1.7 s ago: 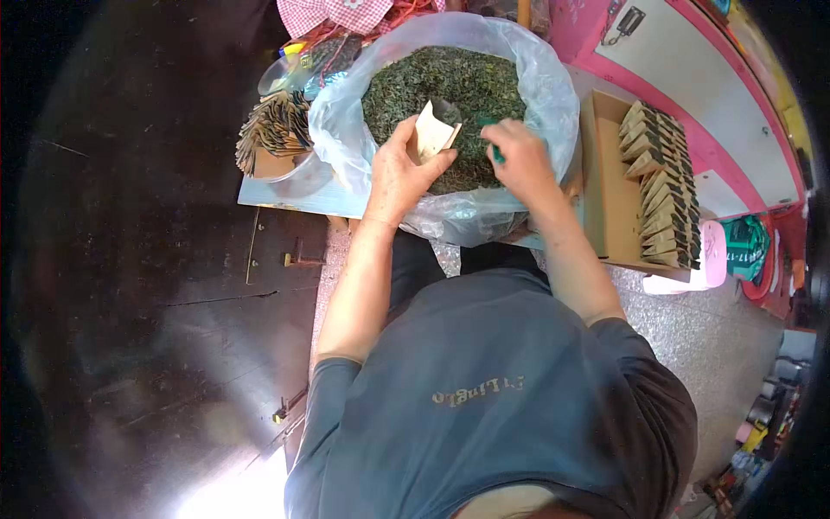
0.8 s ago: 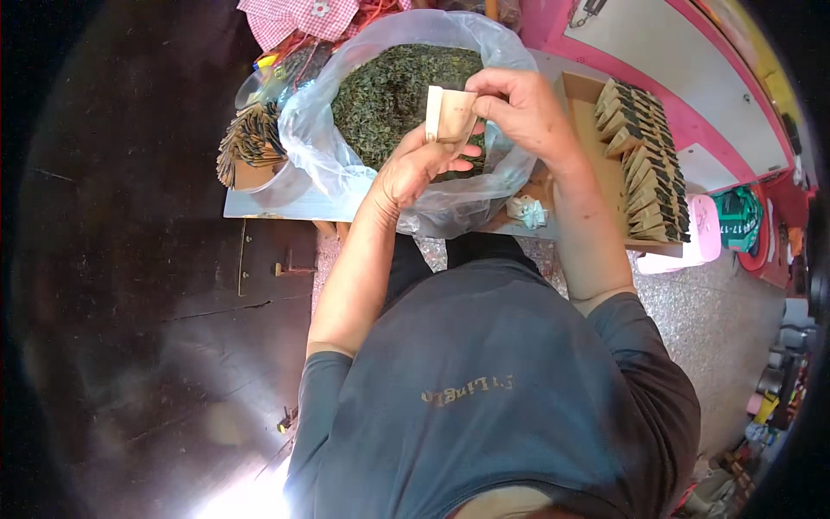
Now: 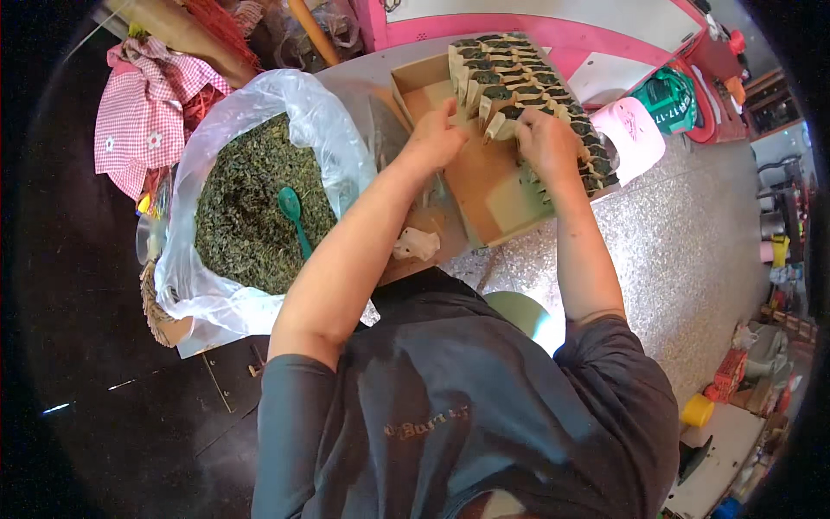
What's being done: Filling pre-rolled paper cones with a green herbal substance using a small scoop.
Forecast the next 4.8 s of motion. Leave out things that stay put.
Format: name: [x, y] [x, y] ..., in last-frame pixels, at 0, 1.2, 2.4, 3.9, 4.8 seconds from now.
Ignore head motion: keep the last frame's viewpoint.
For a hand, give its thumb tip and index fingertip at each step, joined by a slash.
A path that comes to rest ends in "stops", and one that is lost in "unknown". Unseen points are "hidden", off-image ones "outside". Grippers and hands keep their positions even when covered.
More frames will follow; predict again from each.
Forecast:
left hand: [460, 130]/[455, 100] [493, 124]/[486, 99] [209, 349]/[190, 335] [175, 324]/[178, 330] [181, 321]/[165, 316]
right hand: [519, 124]/[523, 126] [519, 124]/[519, 100] outside [281, 480]/[297, 461] [282, 445]/[290, 437]

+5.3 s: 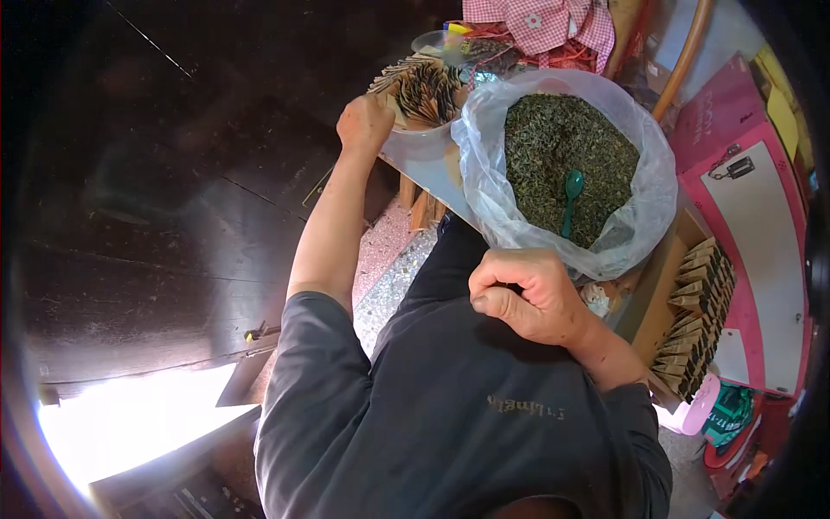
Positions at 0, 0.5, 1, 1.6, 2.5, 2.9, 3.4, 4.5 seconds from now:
small kraft paper packet: hidden hidden hidden [380, 82] [392, 64] [485, 89] [542, 148] [547, 195]
left hand: [384, 103]/[378, 106] [408, 109]/[400, 109] [409, 110]/[402, 107] [360, 92]/[354, 91] [382, 60]/[376, 66] [448, 111]/[440, 112] [512, 174]/[515, 171] [560, 208]/[569, 188]
right hand: [475, 297]/[481, 299] [471, 291]/[475, 294] [473, 289]/[478, 290] [478, 283]/[481, 283] [478, 276]/[483, 272] [501, 243]/[503, 241] [543, 216]/[540, 194] [544, 214]/[548, 208]

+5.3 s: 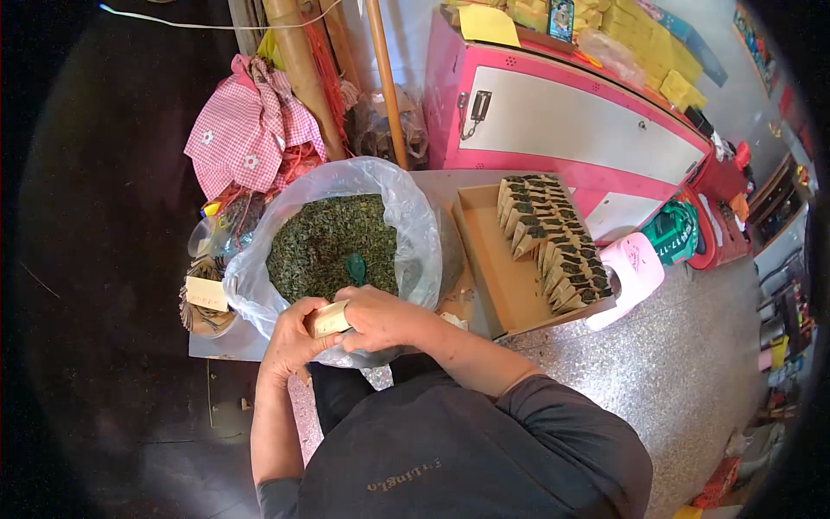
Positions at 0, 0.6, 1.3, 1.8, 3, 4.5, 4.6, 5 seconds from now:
green plastic spoon: [355, 270] [355, 270] [360, 283] [375, 249] [397, 249] [376, 253] [378, 251] [396, 237]
small kraft paper packet: [329, 319] [305, 320] [293, 311] [305, 281] [332, 279] stops
left hand: [345, 342]/[327, 306] [319, 342]/[300, 313] [309, 333]/[294, 306] [318, 298]/[307, 278] [348, 297]/[323, 277] stops
right hand: [351, 343]/[339, 324] [362, 304]/[341, 290] [365, 283]/[357, 280] [370, 247]/[374, 249] [399, 235]/[388, 249] [374, 243]/[368, 252] [377, 241]/[370, 249] [392, 227]/[384, 238]

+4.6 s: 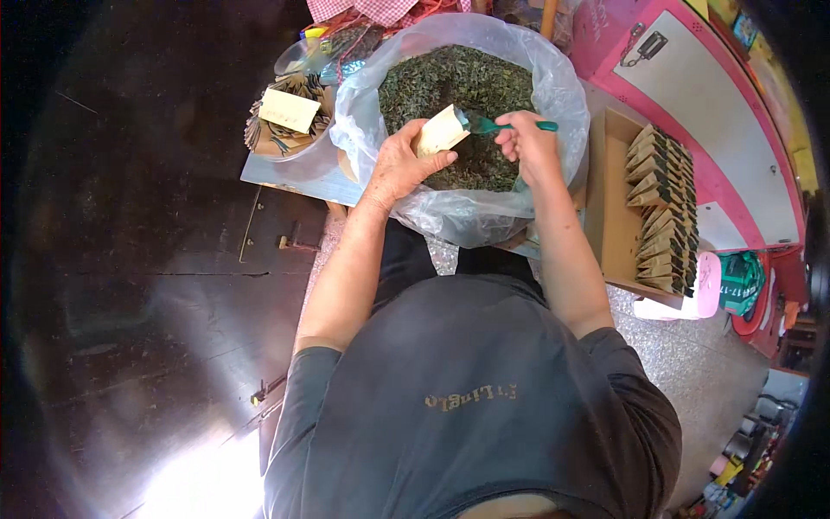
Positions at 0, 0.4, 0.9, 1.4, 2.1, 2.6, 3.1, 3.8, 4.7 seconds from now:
green plastic spoon: [506, 126] [539, 119] [494, 122] [490, 137] [514, 118] hidden hidden hidden hidden
small kraft paper packet: [442, 132] [444, 134] [443, 135] [445, 135] [452, 127] [464, 107] [458, 109] [469, 111] [466, 109]
left hand: [456, 158]/[437, 129] [454, 160]/[438, 130] [454, 163]/[438, 131] [454, 162]/[438, 130] [462, 159]/[441, 128] [477, 144]/[457, 111] stops
right hand: [510, 115]/[497, 120] [540, 107]/[526, 114] [490, 117]/[485, 123] [485, 128]/[477, 137] [505, 105]/[499, 117] [476, 83]/[480, 86] [528, 55]/[536, 49] [524, 75]/[519, 80] [509, 70]/[504, 74]

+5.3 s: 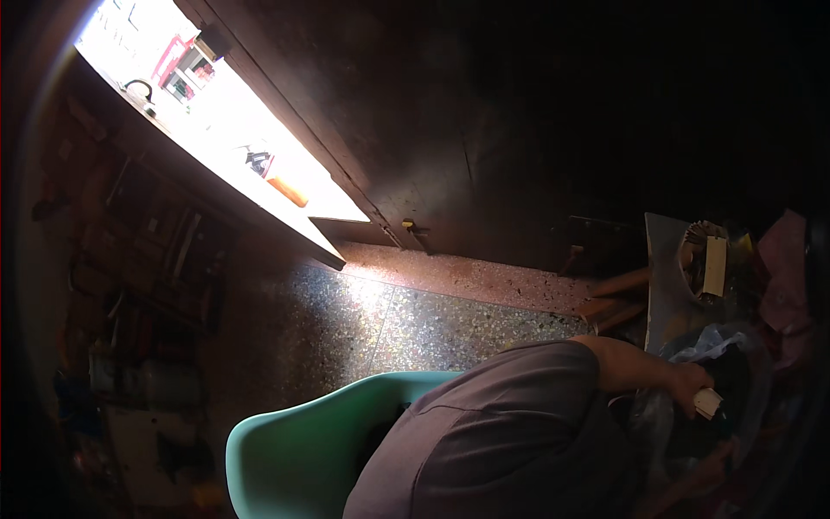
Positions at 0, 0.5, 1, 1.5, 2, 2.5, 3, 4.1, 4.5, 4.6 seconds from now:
small kraft paper packet: [707, 402] [714, 398] [719, 412] [713, 428] [690, 450] outside outside hidden hidden hidden
left hand: [685, 419]/[705, 395] [691, 421]/[709, 395] [698, 433]/[719, 406] [709, 426]/[701, 440] [713, 428]/[690, 459] [689, 457]/[697, 453] outside outside [695, 420]/[707, 419] [695, 344]/[703, 336]
right hand: [727, 441]/[730, 437] [700, 437]/[720, 419] [717, 432]/[734, 417] [707, 450]/[715, 441] [700, 467]/[702, 462] outside outside outside outside outside

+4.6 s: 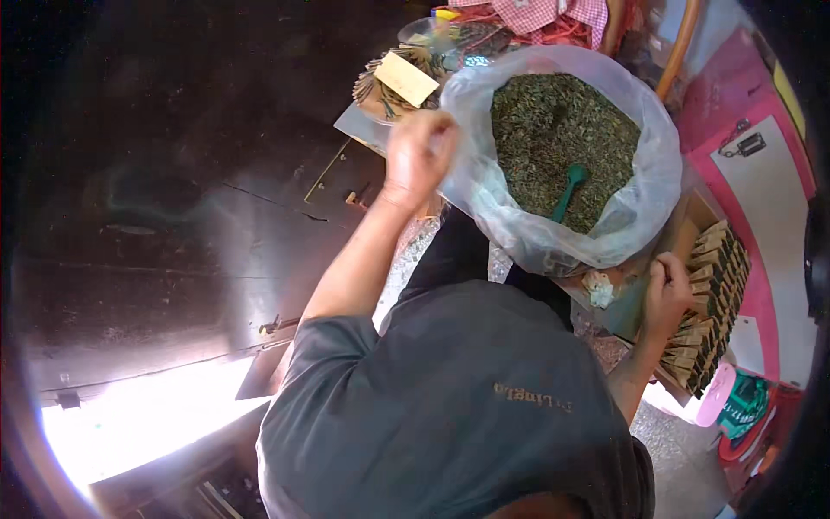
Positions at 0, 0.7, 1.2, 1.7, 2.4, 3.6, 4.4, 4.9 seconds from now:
small kraft paper packet: [406, 79] [404, 71] [399, 55] [394, 21] hidden hidden [566, 201] [537, 165]
left hand: [462, 141]/[457, 128] [418, 104]/[414, 86] [416, 95]/[424, 73] [382, 60]/[393, 47] [554, 200]/[562, 194] [591, 219]/[597, 216] [541, 207]/[568, 174] [524, 189]/[532, 148]
right hand: [661, 265]/[665, 258] [645, 260]/[646, 256] [638, 265]/[640, 258] [639, 260]/[640, 253] [540, 214]/[572, 176] [552, 245]/[563, 230] [555, 238]/[558, 203] [594, 212]/[587, 186]

